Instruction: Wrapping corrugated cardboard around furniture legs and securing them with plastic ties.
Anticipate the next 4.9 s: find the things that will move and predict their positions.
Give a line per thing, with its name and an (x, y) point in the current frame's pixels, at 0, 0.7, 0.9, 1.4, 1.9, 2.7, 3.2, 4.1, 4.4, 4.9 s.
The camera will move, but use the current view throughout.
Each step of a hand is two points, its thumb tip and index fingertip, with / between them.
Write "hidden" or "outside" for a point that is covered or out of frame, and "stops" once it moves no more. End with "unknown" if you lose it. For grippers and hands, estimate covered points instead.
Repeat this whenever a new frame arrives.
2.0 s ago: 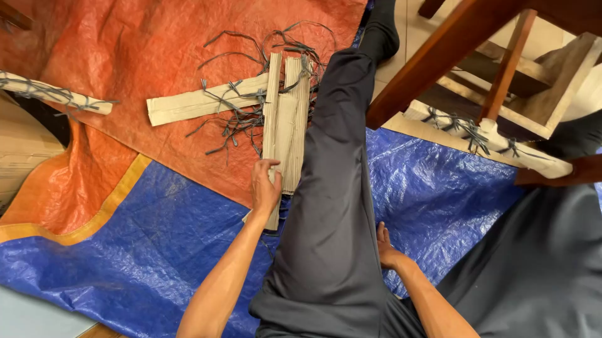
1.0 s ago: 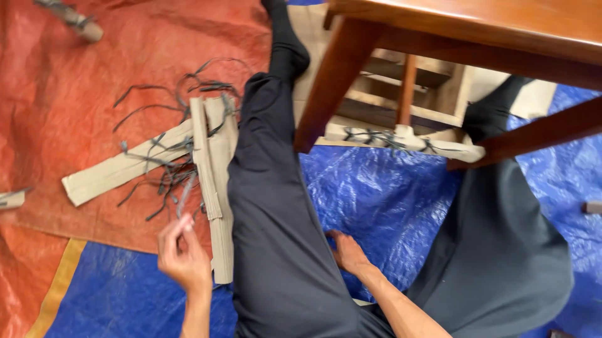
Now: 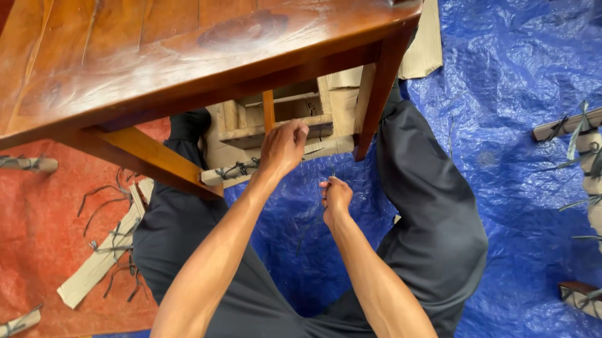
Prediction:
grey plastic tie: (322, 171) (329, 138) (330, 138) (325, 126) (328, 139) (325, 138) (328, 139) (340, 138) (340, 136) (349, 135)
left hand: (303, 128)/(304, 132) (331, 126)/(325, 134) (330, 134)/(325, 134) (316, 144)/(319, 154) (322, 121)/(319, 129) (332, 114)/(329, 121) (328, 109)/(328, 107) (335, 145)/(341, 140) (338, 135)/(341, 131) (353, 126)/(351, 125)
right hand: (330, 177)/(326, 178) (331, 160)/(322, 165) (334, 160)/(327, 166) (325, 103)/(327, 113) (347, 153)/(344, 149) (339, 153)/(334, 164) (344, 178)/(338, 186) (350, 136)/(347, 148) (335, 145)/(337, 141) (341, 136)/(343, 141)

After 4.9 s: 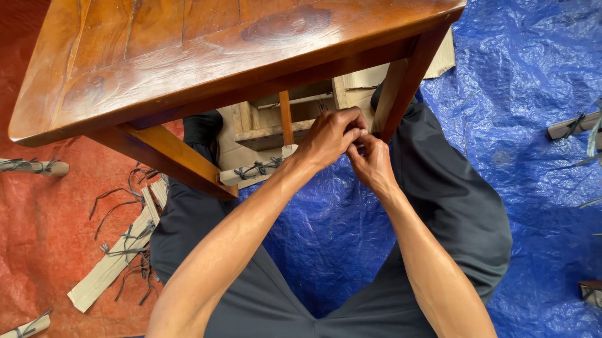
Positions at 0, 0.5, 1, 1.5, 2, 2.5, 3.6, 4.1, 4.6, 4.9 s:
grey plastic tie: (357, 139) (342, 144) (349, 141) (345, 142) (340, 147) (347, 143) (350, 141) (344, 143) (345, 149) (345, 150)
left hand: (362, 130)/(361, 129) (333, 134)/(331, 136) (343, 143)/(338, 143) (346, 128)/(342, 131) (341, 129)/(338, 131) (348, 145)/(345, 144) (350, 140)/(342, 136) (339, 148)/(346, 134) (340, 143)/(342, 131) (342, 141)/(347, 137)
right hand: (350, 140)/(352, 145) (345, 141)/(342, 139) (352, 145)/(355, 139) (352, 146)/(354, 145) (359, 150)/(360, 155) (346, 151)/(345, 148) (343, 144)/(344, 143) (344, 144)/(344, 148) (347, 146)/(349, 139) (346, 145)/(351, 144)

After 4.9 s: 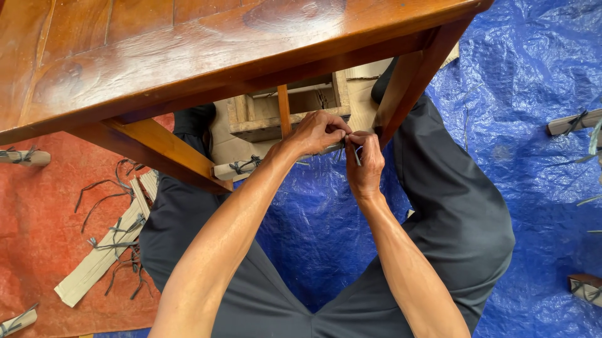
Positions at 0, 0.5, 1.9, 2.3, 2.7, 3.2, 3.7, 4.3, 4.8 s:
grey plastic tie: (345, 144) (346, 143) (360, 142) stops
grey plastic tie: hidden hidden (152, 171) (152, 171) (152, 171) (71, 221) (241, 195) (374, 174) (374, 136)
left hand: (343, 134)/(348, 130) (341, 139)/(342, 134) (166, 244)/(164, 242) (161, 249)/(152, 242) (165, 199)/(157, 191) (63, 238)/(63, 226) (231, 225)/(234, 219) (349, 121)/(349, 113) (384, 111)/(369, 125)
right hand: (348, 139)/(353, 139) (348, 138)/(355, 139) (330, 199)/(329, 201) (329, 219)/(329, 220) (324, 231)/(325, 232) (308, 229)/(309, 230) (249, 228)/(245, 214) (372, 169)/(366, 167) (372, 134)/(369, 135)

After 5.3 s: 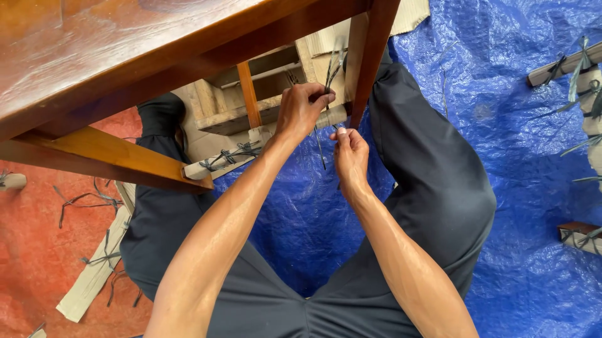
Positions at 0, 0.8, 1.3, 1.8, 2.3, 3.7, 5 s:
grey plastic tie: (329, 108) (338, 117) (337, 113) (334, 115) (335, 117) (347, 118) (349, 111)
left hand: (333, 96)/(329, 98) (321, 123)/(335, 117) (327, 101)/(329, 100) (328, 96)/(325, 107) (332, 86)/(331, 97) (352, 111)/(356, 107) (332, 111)/(339, 113)
right hand: (341, 129)/(333, 139) (346, 92)/(341, 104) (368, 117)/(350, 123) (326, 122)/(328, 112) (338, 130)/(334, 139) (341, 114)/(341, 104) (343, 113)/(342, 115)

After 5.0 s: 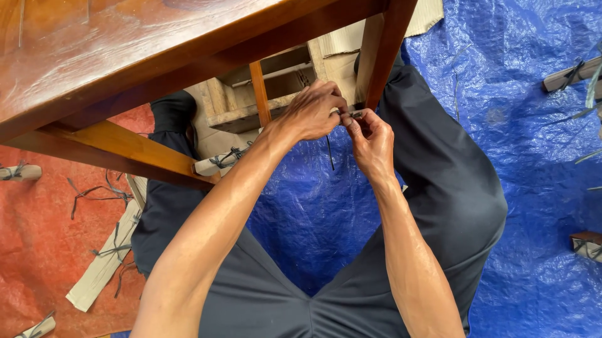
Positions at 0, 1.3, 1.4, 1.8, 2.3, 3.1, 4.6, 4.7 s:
grey plastic tie: (352, 114) (335, 117) (337, 118) (352, 111) (340, 114) (347, 116) stops
left hand: (335, 114)/(342, 116) (332, 85)/(330, 91) (332, 87)/(333, 91) (348, 116)/(344, 113) (333, 111)/(335, 102) (343, 117)/(338, 111) (336, 116)/(336, 112) (337, 117)/(335, 113)
right hand: (345, 117)/(345, 118) (344, 140)/(344, 147) (348, 133)/(347, 139) (362, 119)/(359, 118) (341, 119)/(343, 121) (341, 120)/(343, 113) (344, 123)/(348, 117) (343, 122)/(349, 111)

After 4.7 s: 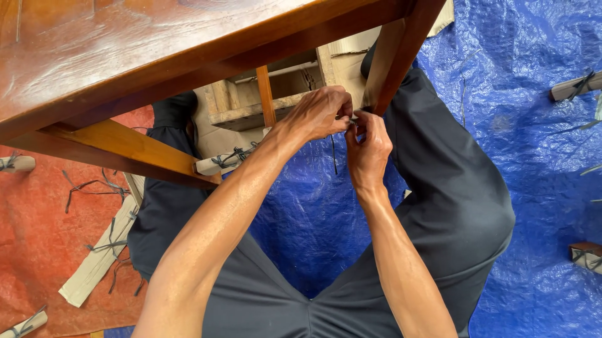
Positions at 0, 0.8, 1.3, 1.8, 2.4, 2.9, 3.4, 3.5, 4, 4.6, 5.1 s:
grey plastic tie: (354, 119) (360, 125) (356, 122) (358, 119) (354, 121) (357, 105) stops
folded corrugated cardboard strip: hidden hidden hidden hidden hidden (193, 252) (193, 252) (193, 252) (193, 252) (193, 249) (197, 239)
left hand: (344, 119)/(342, 114) (350, 116)/(357, 115) (346, 118)/(349, 115) (350, 124)/(346, 113) (347, 117)/(345, 109) (283, 211)/(283, 207) (320, 247)/(320, 238) (321, 244)/(322, 236) (312, 237)/(314, 231) (199, 264)/(178, 262) (219, 275)/(204, 275)
right hand: (350, 125)/(357, 114) (356, 120)/(362, 123) (353, 121)/(360, 121) (356, 122)/(359, 121) (352, 125)/(358, 128) (332, 165)/(334, 167) (328, 200)/(328, 200) (329, 203)/(329, 201) (333, 206)/(332, 200) (326, 209)/(327, 208) (320, 209)/(322, 209)

